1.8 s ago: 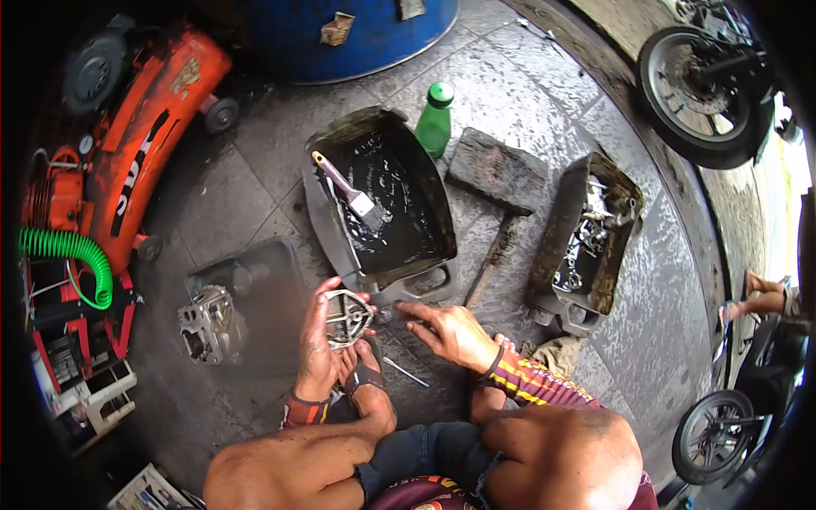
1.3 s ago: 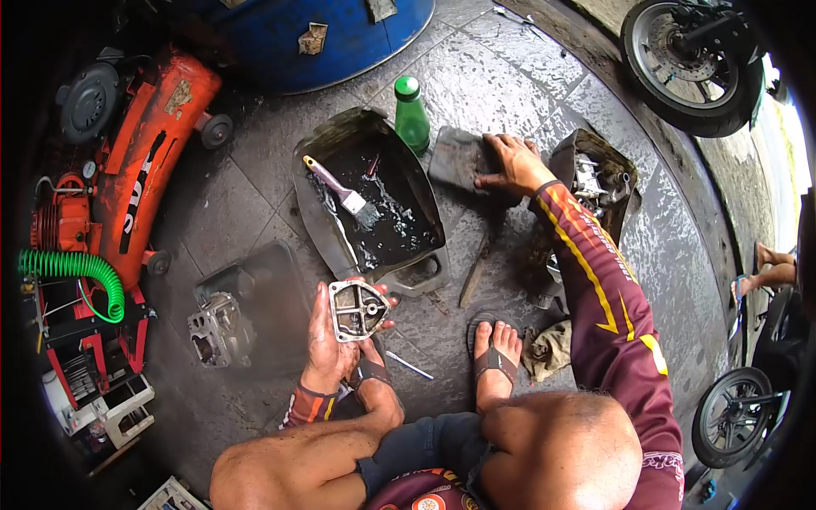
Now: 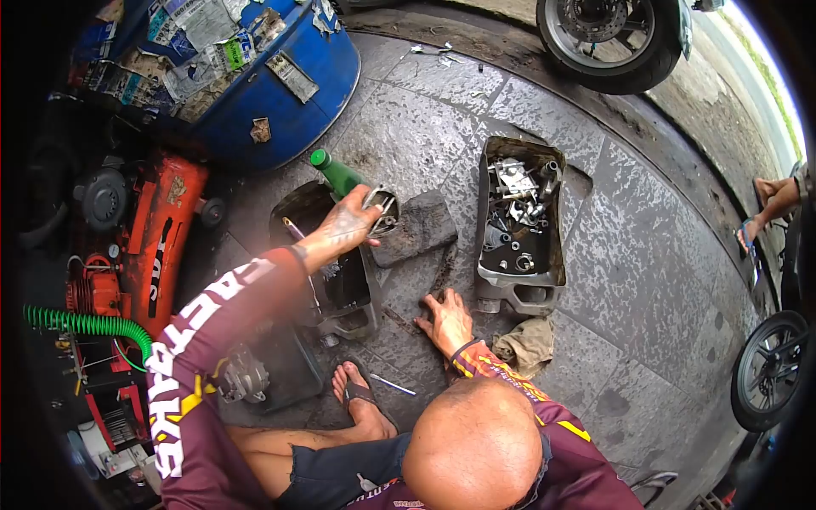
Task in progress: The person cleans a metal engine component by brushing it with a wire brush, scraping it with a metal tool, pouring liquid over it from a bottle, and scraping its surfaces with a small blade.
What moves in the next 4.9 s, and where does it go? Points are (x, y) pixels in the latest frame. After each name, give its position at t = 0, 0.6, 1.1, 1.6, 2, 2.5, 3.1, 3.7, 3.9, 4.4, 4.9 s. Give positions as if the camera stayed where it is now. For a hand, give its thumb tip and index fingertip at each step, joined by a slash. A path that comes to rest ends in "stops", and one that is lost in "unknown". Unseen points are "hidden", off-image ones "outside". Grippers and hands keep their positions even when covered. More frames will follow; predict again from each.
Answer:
small metal engine cover: (381, 210) (415, 205) (433, 216) (432, 226) (432, 221) (429, 217) (416, 195) (428, 212) (430, 214) (426, 213) (423, 213)
wooden-handled wire brush: (444, 274) (465, 267) (487, 251) (460, 236) (458, 225) (458, 220) (440, 180) (446, 181) (444, 178) (454, 224) (434, 187)
left hand: (383, 205)/(381, 197) (408, 208)/(404, 195) (428, 220)/(413, 192) (421, 220)/(411, 215) (420, 216)/(410, 215) (419, 215)/(408, 214) (406, 200)/(396, 200) (419, 217)/(413, 222) stops
right hand: (419, 320)/(427, 303) (468, 308)/(473, 289) (488, 287)/(496, 257) (465, 269)/(454, 233) (468, 260)/(450, 225) (459, 249)/(444, 215) (450, 208)/(432, 181) (450, 209)/(436, 183) (448, 212)/(430, 181) (460, 252)/(440, 223) (438, 212)/(424, 188)

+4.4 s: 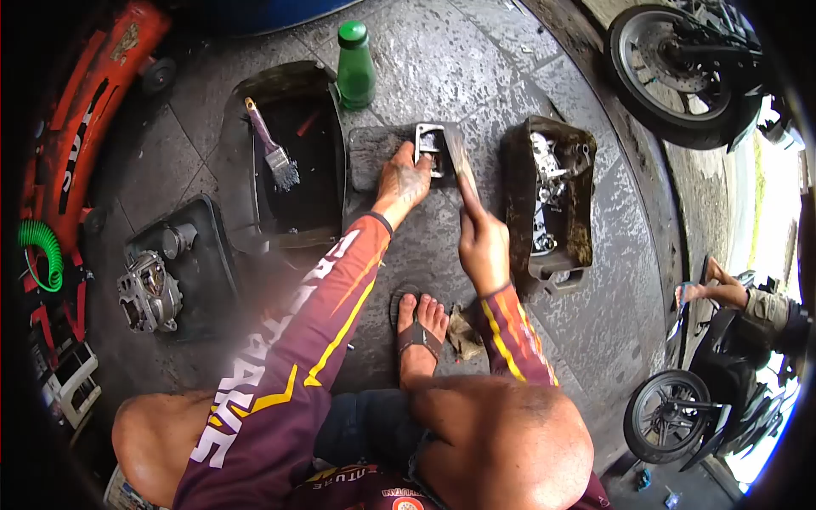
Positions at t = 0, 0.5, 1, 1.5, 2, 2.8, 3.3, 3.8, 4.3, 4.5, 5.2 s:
wooden-handled wire brush: (464, 176) (456, 126) (477, 92) (476, 101) (473, 159) (484, 108) (476, 171) (499, 199) (490, 210) (478, 201) (458, 116)
left hand: (427, 152)/(416, 152) (426, 150)/(415, 152) (428, 156)/(417, 156) (426, 152)/(415, 151) (426, 152)/(415, 151) (428, 154)/(417, 154) (425, 153)/(415, 154) (422, 160)/(399, 197) (422, 152)/(399, 152) (432, 163)/(410, 165) (433, 169)/(421, 169)
right hand: (467, 213)/(463, 174) (459, 158)/(456, 124) (482, 125)/(478, 98) (480, 144)/(475, 104) (488, 206)/(475, 165) (491, 156)/(483, 114) (477, 211)/(476, 174) (490, 237)/(500, 205) (483, 249)/(490, 217) (471, 241)/(480, 203) (460, 148)/(456, 116)

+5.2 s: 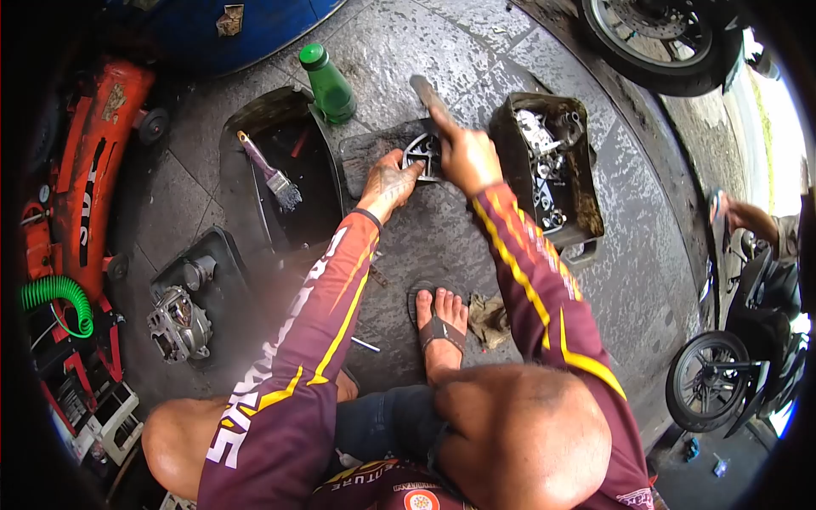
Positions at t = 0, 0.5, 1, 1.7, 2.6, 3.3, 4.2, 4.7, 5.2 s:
small metal engine cover: (425, 156) (427, 156) (429, 156) (424, 155) (429, 163) (427, 163) (424, 157) (428, 156) (418, 132)
wooden-handled wire brush: (436, 110) (457, 100) (467, 125) (435, 95) (496, 197) (457, 166) (443, 114) (448, 100) (494, 118)
left hand: (424, 165)/(414, 167) (422, 161)/(413, 170) (424, 161)/(414, 162) (425, 160)/(415, 164) (426, 158)/(406, 135) (424, 157)/(412, 170) (421, 150)/(409, 165) (424, 150)/(407, 163) (410, 134)/(394, 145)
right hand: (445, 140)/(434, 110) (469, 135)/(459, 105) (485, 175)/(470, 133) (445, 120)/(431, 94) (496, 241)/(502, 209) (463, 200)/(458, 167) (450, 147)/(439, 115) (460, 140)/(446, 103) (490, 156)/(504, 117)

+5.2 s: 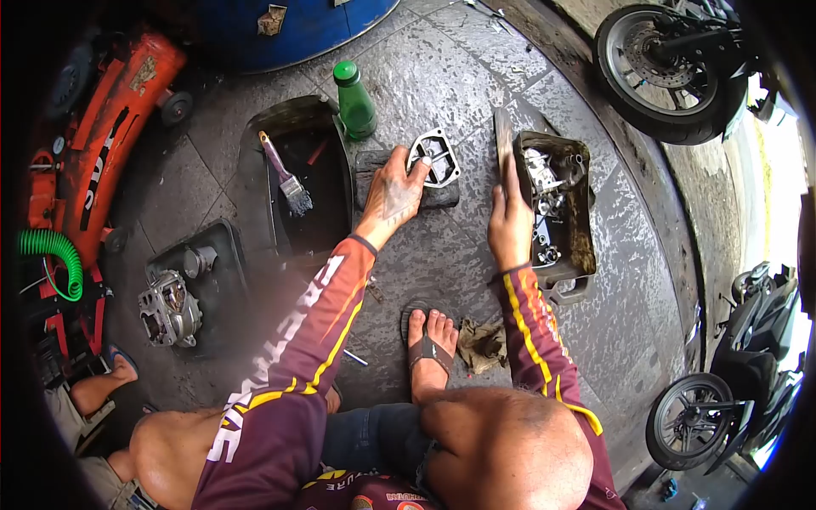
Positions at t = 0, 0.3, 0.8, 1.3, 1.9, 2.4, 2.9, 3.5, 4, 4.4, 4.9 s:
small metal engine cover: (433, 158) (439, 158) (468, 185) (462, 195) (456, 188) (465, 200) (457, 136) (242, 251) (242, 252) (230, 260) (226, 244)
wooden-handled wire brush: (505, 153) (462, 247) hidden hidden (421, 237) stops
thin metal scraper tool: (354, 357) (354, 357) (354, 357) (354, 357) (354, 357) (354, 357) (354, 357) (354, 357) (354, 357) (340, 337) (326, 235)
left hand: (426, 159)/(409, 167) (433, 162)/(413, 173) (478, 197)/(454, 200) (472, 208)/(443, 205) (460, 199)/(430, 204) (473, 212)/(449, 209) (454, 135)/(420, 142) (208, 234)/(240, 208) (197, 246)/(232, 215) (190, 256)/(217, 227) (197, 237)/(221, 211)
right hand: (497, 188)/(515, 153) (474, 254)/(486, 227) (487, 191)/(500, 187) (475, 200)/(486, 199) (494, 192)/(499, 191) (477, 190)/(486, 190) (502, 172)/(499, 178) (455, 237)/(455, 220) (354, 353)/(358, 338) (359, 341)/(362, 333) (359, 261)/(342, 237)

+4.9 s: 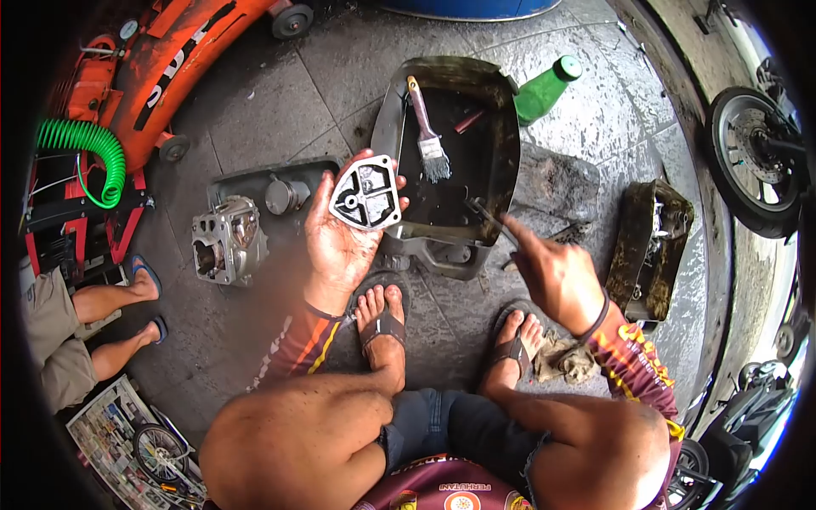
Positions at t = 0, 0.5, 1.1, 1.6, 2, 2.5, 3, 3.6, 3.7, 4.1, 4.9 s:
small metal engine cover: (366, 194) (369, 196) (405, 213) (414, 222) (416, 224) (415, 225) (418, 225) (405, 220) (398, 216) (405, 216) (407, 217)
thin metal scraper tool: (497, 222) (467, 200) (460, 227) (465, 238) (468, 242) (472, 244) (461, 260) (467, 261) (459, 276) (457, 278) (452, 272)
left hand: (324, 174)/(370, 152) (327, 171)/(375, 159) (365, 169)/(419, 177) (382, 175)/(427, 177) (388, 180)/(438, 182) (390, 185)/(431, 174) (397, 196)/(435, 180) (372, 180)/(417, 162) (368, 181)/(414, 157) (367, 191)/(400, 153) (370, 192)/(403, 156)
right hand: (528, 262)/(516, 231) (453, 214)/(460, 205) (446, 228)/(447, 224) (444, 239)/(447, 233) (443, 238)/(447, 236) (445, 244)/(450, 241) (440, 253)/(451, 260) (442, 261)/(439, 260) (430, 270)/(432, 275) (431, 270)/(434, 273) (432, 277)/(437, 272)

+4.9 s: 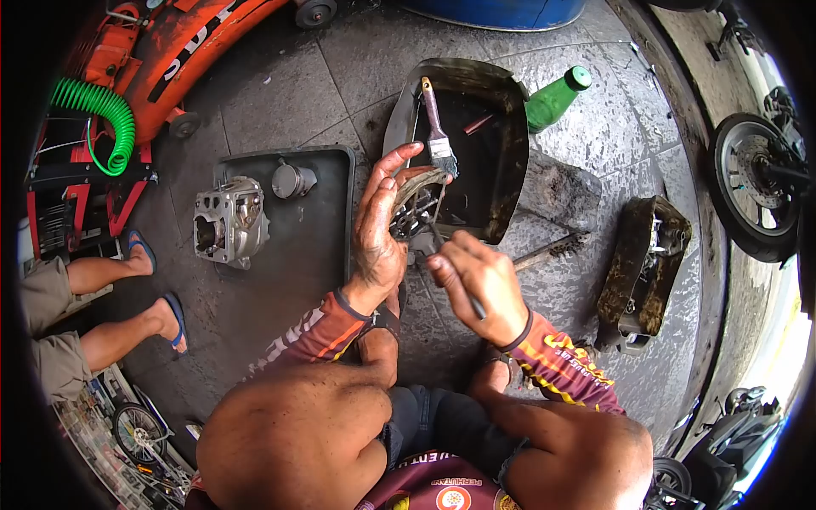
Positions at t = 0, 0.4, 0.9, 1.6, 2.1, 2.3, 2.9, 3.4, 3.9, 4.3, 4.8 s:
small metal engine cover: (417, 204) (417, 206) (413, 207) (396, 190) (406, 184) (415, 195) (413, 204) (405, 195) (400, 196) (410, 207) (417, 208)
thin metal scraper tool: (454, 265) (470, 258) (443, 286) (471, 230) (462, 254) (452, 284) (479, 254) (465, 246) (456, 254) (459, 270) (453, 293)
left hand: (383, 175)/(417, 146) (385, 181)/(416, 154) (383, 174)/(418, 151) (354, 175)/(389, 139) (351, 157)/(399, 137) (353, 174)/(418, 157) (340, 171)/(412, 165) (334, 164)/(396, 138) (333, 164)/(394, 143) (343, 179)/(409, 157) (339, 180)/(404, 155)
right hand: (436, 266)/(440, 262) (449, 249)/(453, 254) (424, 277)/(425, 275) (461, 221)/(477, 227) (455, 230)/(453, 222) (439, 263)/(430, 259) (468, 232)/(455, 244) (447, 239)/(456, 239) (448, 242)/(452, 237) (452, 262)/(446, 255) (446, 279)/(438, 276)

